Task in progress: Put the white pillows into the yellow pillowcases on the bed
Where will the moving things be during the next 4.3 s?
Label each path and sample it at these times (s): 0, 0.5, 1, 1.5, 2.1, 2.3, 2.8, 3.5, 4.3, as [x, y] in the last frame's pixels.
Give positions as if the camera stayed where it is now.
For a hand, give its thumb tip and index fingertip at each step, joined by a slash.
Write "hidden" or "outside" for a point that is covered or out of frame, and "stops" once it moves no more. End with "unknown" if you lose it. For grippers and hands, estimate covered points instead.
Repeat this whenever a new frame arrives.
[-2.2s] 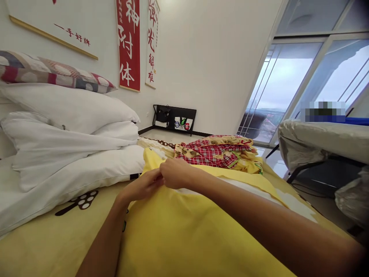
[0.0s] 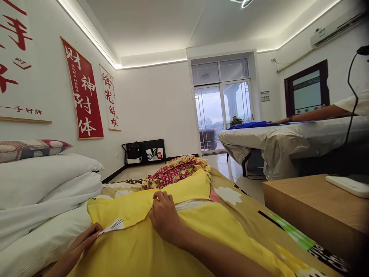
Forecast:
pillow in yellow "Hi" bunny pillowcase: [161, 235] [159, 236] [154, 231] [158, 227] [160, 228] [161, 230] [157, 236] [164, 226] [161, 236]
left hand: [100, 230]/[101, 232] [158, 210]/[159, 216] [147, 203]/[146, 213] [152, 206]/[154, 213] [153, 206]/[154, 214] [153, 207]/[154, 215] [165, 212]/[170, 211] [187, 212]/[187, 222] [192, 219]/[190, 229]
right hand: [154, 209]/[152, 208] [166, 207]/[165, 213] [151, 205]/[150, 212] [162, 209]/[162, 216] [177, 202]/[177, 208] [186, 201]/[186, 205] [195, 207]/[197, 215] [205, 223]/[207, 234] [232, 214]/[235, 221]

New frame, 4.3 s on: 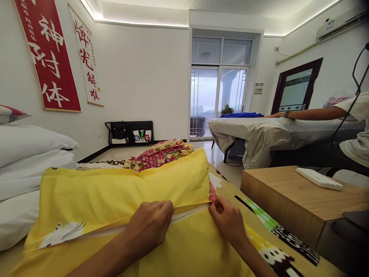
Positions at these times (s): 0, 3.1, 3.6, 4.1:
pillow in yellow "Hi" bunny pillowcase: [133, 227] [146, 248] [153, 224] [154, 232]
left hand: [170, 209]/[167, 221] [40, 246]/[44, 253] [55, 234]/[57, 237] [152, 194]/[152, 184]
right hand: [213, 201]/[215, 208] [207, 197]/[205, 196] [215, 200]/[215, 203] [158, 200]/[159, 188]

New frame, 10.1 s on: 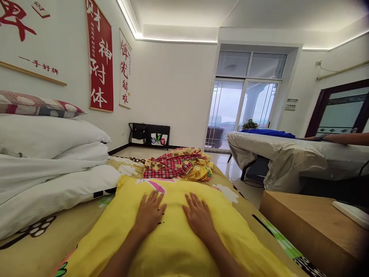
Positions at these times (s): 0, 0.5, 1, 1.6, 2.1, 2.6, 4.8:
pillow in yellow "Hi" bunny pillowcase: [174, 227] [175, 226] [176, 225] [175, 211] [175, 211] [174, 221] hidden

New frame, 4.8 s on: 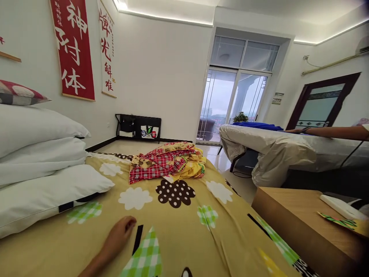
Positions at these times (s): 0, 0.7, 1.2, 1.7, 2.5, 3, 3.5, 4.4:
empty yellow bunny pillowcase: [192, 168] hidden hidden [244, 157] [197, 151] [252, 197] [163, 197] [162, 148]

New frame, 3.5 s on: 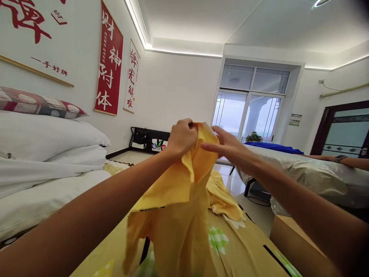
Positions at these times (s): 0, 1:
empty yellow bunny pillowcase: [176, 204] [178, 160]
right hand: [202, 148]/[200, 137] [215, 158]/[209, 157]

